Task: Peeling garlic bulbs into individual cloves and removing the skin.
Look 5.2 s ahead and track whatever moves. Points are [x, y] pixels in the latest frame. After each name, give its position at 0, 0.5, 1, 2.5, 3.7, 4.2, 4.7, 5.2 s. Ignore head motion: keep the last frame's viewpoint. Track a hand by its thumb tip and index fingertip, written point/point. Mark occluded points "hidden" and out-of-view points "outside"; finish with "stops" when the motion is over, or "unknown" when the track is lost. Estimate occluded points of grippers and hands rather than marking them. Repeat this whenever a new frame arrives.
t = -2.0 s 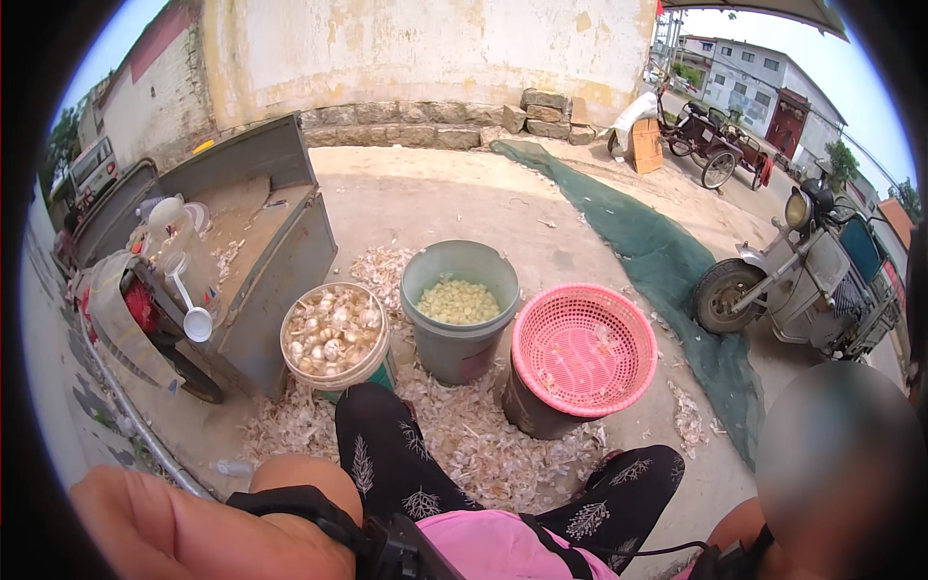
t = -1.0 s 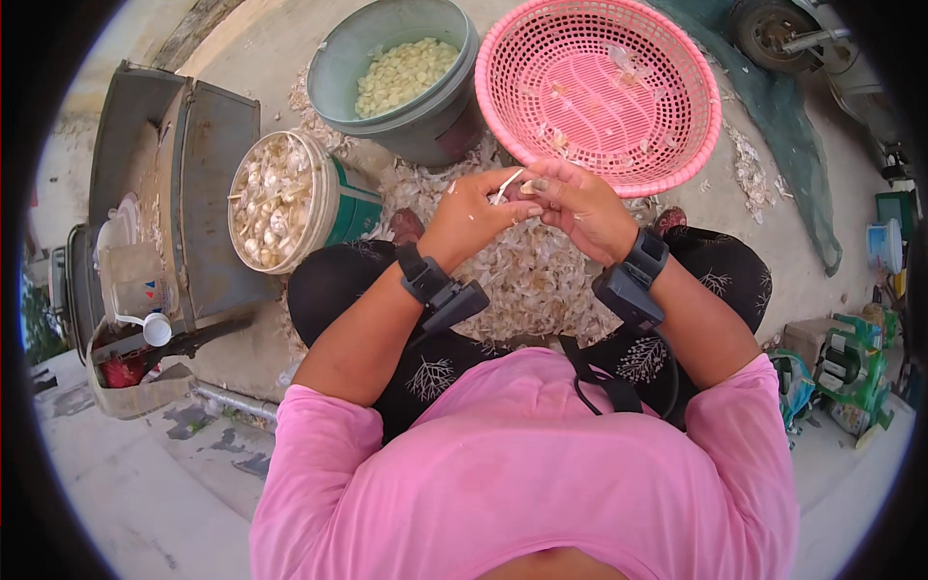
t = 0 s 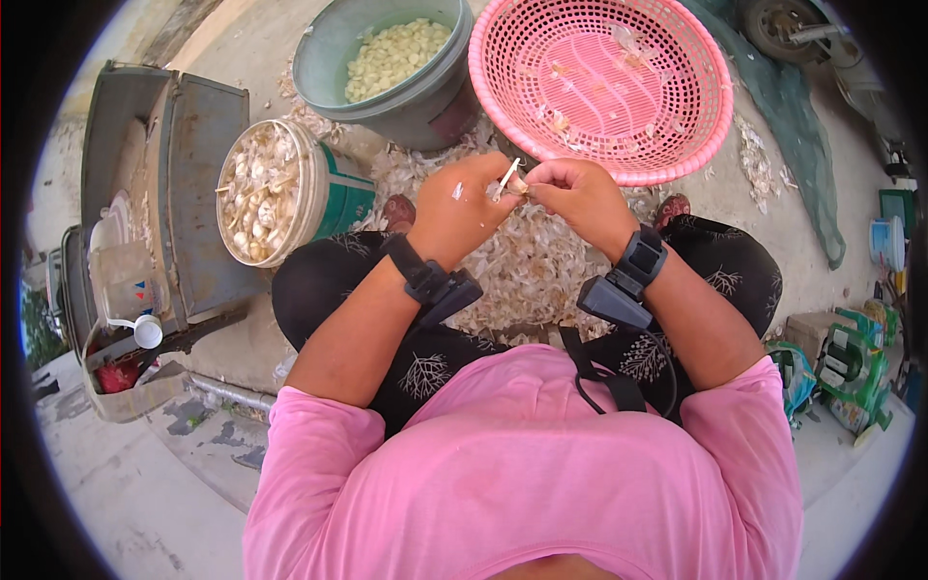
partial garlic bulb with stem: [494, 190] [502, 197] [487, 219] [484, 189] [470, 180] [482, 179] [494, 179] [514, 179]
garlic clove: [518, 186] [520, 195] [512, 176] [515, 184] [506, 178] [519, 182] [532, 185] [537, 180]
left hand: [513, 196]/[504, 178] [516, 202]/[504, 189] [516, 188]/[515, 187] [510, 196]/[513, 187] [512, 186]/[508, 167] [515, 174]/[508, 175] [533, 180]/[531, 181] [534, 195]/[529, 183]
right hand: [532, 189]/[527, 191] [531, 200]/[530, 204] [541, 202]/[541, 202] [542, 176]/[536, 179] [528, 168]/[521, 180] [526, 165]/[525, 172] [545, 168]/[544, 173] [549, 162]/[550, 165]

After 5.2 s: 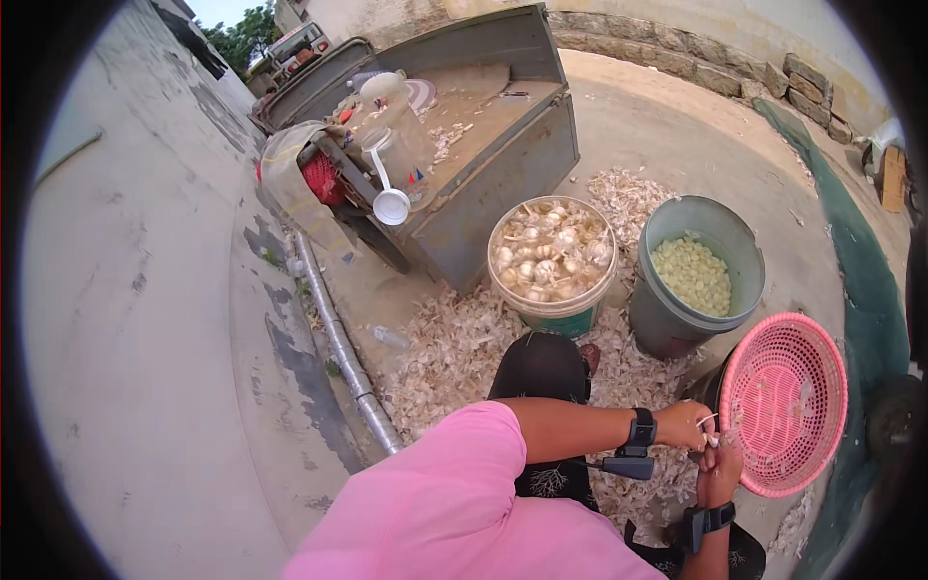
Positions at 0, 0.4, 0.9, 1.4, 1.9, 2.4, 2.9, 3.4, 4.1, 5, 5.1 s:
partial garlic bulb with stem: [702, 428] [690, 411] [694, 374] [693, 378] [693, 401] [699, 401] [697, 400] [699, 406] [703, 310] [701, 425] [702, 425]
garlic clove: [710, 439] [713, 414] [715, 374] [713, 376] [706, 413] [711, 413] [712, 413] [711, 417] [726, 291] hidden hidden
left hand: [703, 446]/[704, 437] [689, 420]/[691, 415] [709, 387]/[719, 373] [708, 385]/[720, 369] [704, 419]/[707, 410] [710, 416]/[710, 408] [704, 419]/[709, 407] [707, 423]/[714, 415] [726, 304]/[723, 288] [707, 449]/[722, 416] [706, 449]/[722, 418]
right hand: [724, 436]/[723, 438] [723, 434]/[724, 435] [669, 450]/[664, 449] [682, 434]/[680, 428] [713, 422]/[716, 414] [722, 422]/[722, 420] [714, 422]/[721, 420] [719, 424]/[722, 423] [671, 450]/[672, 443] [717, 424]/[709, 421] [718, 423]/[711, 420]

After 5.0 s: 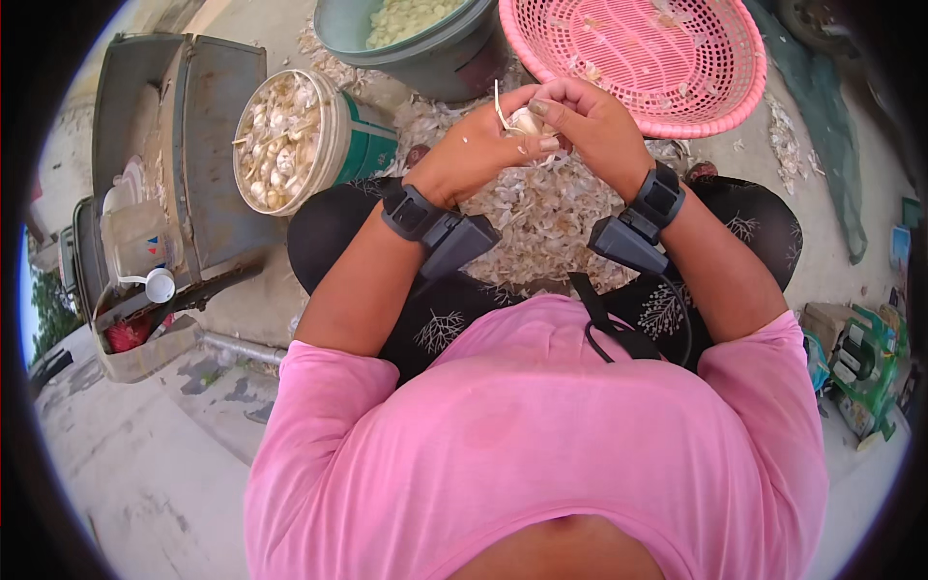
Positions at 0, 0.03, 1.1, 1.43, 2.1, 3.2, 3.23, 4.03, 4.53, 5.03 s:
partial garlic bulb with stem: [522, 123] [524, 123] [506, 106] [483, 107] [505, 115] stops
garlic clove: hidden hidden [562, 105] [616, 61] [539, 94] [529, 120] [527, 119] [539, 117] [523, 84] [534, 114]
left hand: [552, 144]/[546, 91] [553, 144]/[548, 93] [540, 118]/[539, 94] [522, 100]/[514, 68] [541, 114]/[539, 90] [523, 126]/[511, 112] [524, 126]/[510, 112] [546, 132]/[538, 117] [523, 92]/[530, 82] [536, 131]/[523, 117]
right hand: [541, 105]/[532, 109] [542, 103]/[534, 107] [573, 84]/[574, 123] [624, 51]/[613, 88] [563, 82]/[561, 124] [551, 129]/[541, 124] [551, 130]/[541, 125] [557, 133]/[560, 138] [556, 121]/[556, 124] [558, 115]/[551, 116]

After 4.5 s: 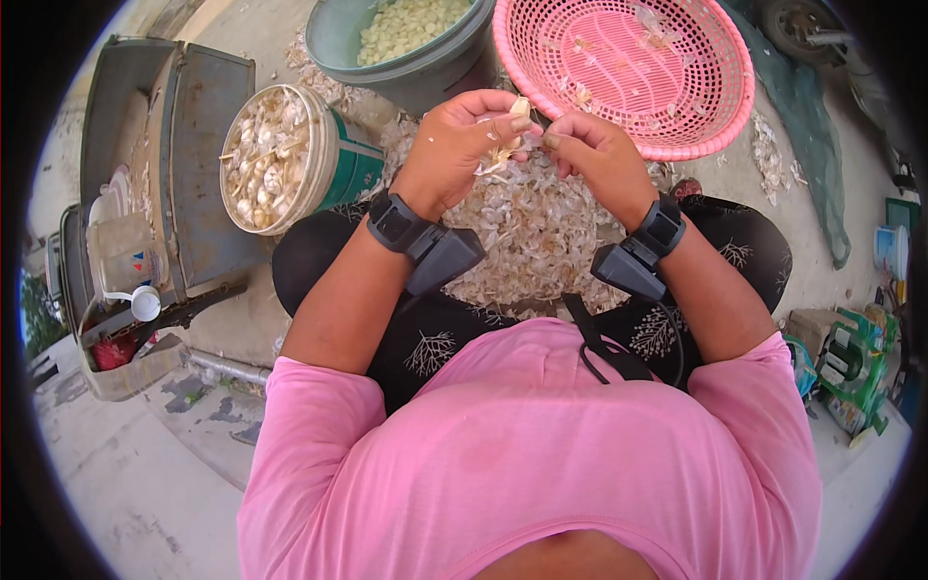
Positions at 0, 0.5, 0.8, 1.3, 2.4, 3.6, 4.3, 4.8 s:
partial garlic bulb with stem: [499, 148] [500, 143] [499, 144] [498, 128] hidden [509, 138] [517, 145] [511, 156]
garlic clove: [519, 109] [527, 138] [531, 142] [538, 129] [544, 138] [532, 136] [538, 141] [539, 125]
left hand: [520, 117]/[526, 106] [529, 155]/[516, 140] [528, 157]/[519, 142] [533, 134]/[525, 117] [531, 148]/[545, 130] [535, 142]/[530, 126] [541, 148]/[536, 133] [531, 130]/[538, 114]
right hand: [550, 145]/[550, 149] [552, 140]/[544, 140] [548, 139]/[549, 141] [552, 137]/[556, 148] [558, 144]/[553, 149] [555, 138]/[551, 137] [557, 139]/[558, 146] [593, 103]/[574, 116]

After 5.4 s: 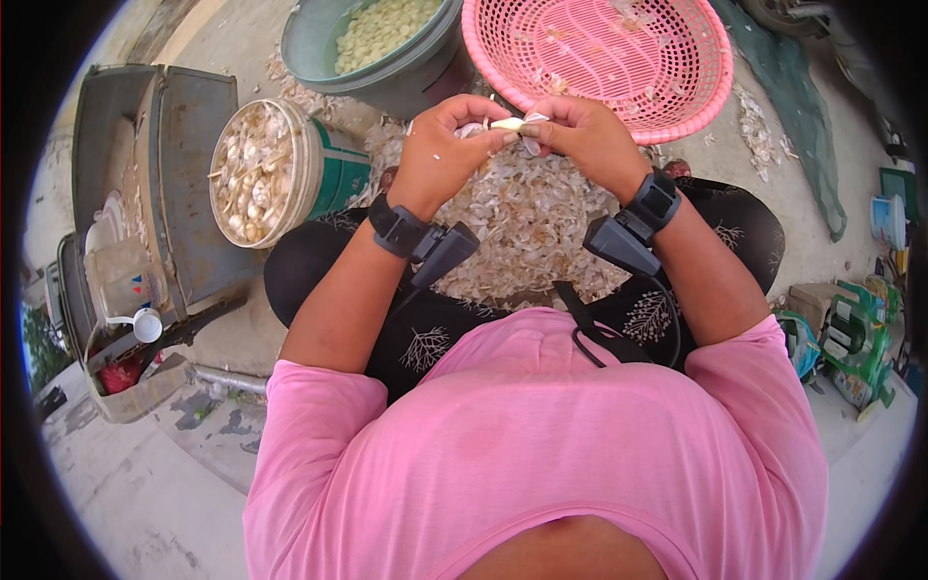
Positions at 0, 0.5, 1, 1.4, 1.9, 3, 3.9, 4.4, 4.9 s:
partial garlic bulb with stem: [471, 130] [483, 152] [459, 129] [362, 67] [487, 136] [495, 139] [481, 149] stops
garlic clove: [506, 125] [507, 150] [493, 121] [338, 25] hidden hidden hidden hidden hidden
left hand: [507, 135]/[505, 118] [501, 153]/[506, 134] [488, 132]/[489, 117] [354, 38]/[363, 29] [502, 156]/[489, 90] [518, 143]/[514, 121] [509, 148]/[506, 136] [514, 157]/[510, 138] [513, 160]/[511, 138]
right hand: [532, 128]/[528, 131] [530, 151]/[534, 153] [542, 190]/[520, 182] [518, 196]/[513, 190] [531, 150]/[524, 153] [529, 118]/[514, 131] [525, 146]/[521, 147] [529, 146]/[529, 153] [533, 145]/[529, 152]

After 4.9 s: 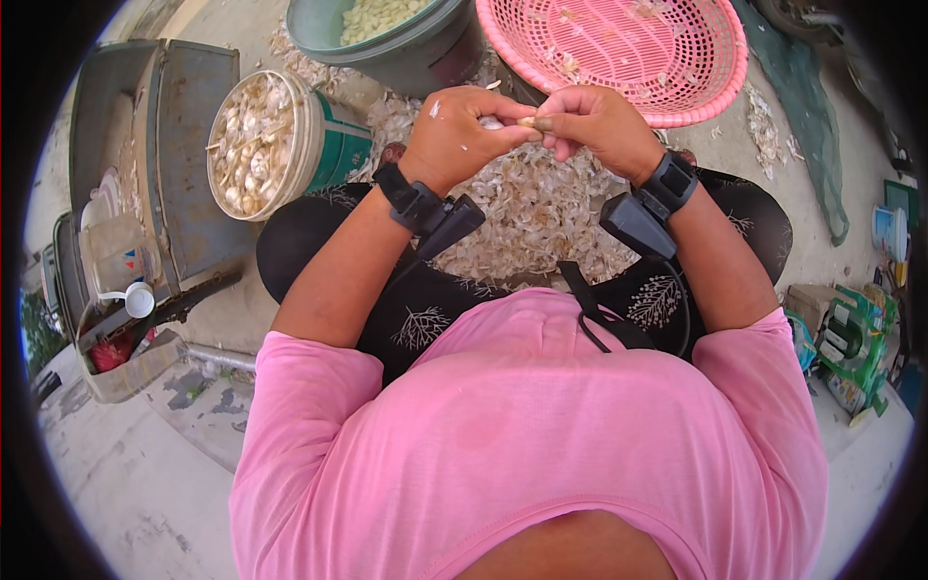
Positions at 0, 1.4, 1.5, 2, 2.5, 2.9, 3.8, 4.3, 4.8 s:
garlic clove: [529, 122] [528, 118] [528, 119] [527, 95] [516, 99] [522, 112] [527, 113] [520, 108] [513, 88]
left hand: [523, 134]/[522, 112] [527, 131]/[524, 109] [528, 133]/[526, 111] [527, 103]/[535, 91] [518, 108]/[515, 96] [522, 119]/[515, 107] [527, 125]/[523, 106] [525, 119]/[513, 101] [511, 94]/[523, 86]
right hand: [545, 120]/[540, 128] [547, 117]/[541, 126] [545, 118]/[543, 126] [550, 107]/[546, 116] [540, 102]/[535, 110] [536, 112]/[532, 116] [553, 98]/[542, 106] [544, 96]/[530, 102] [565, 89]/[549, 97]

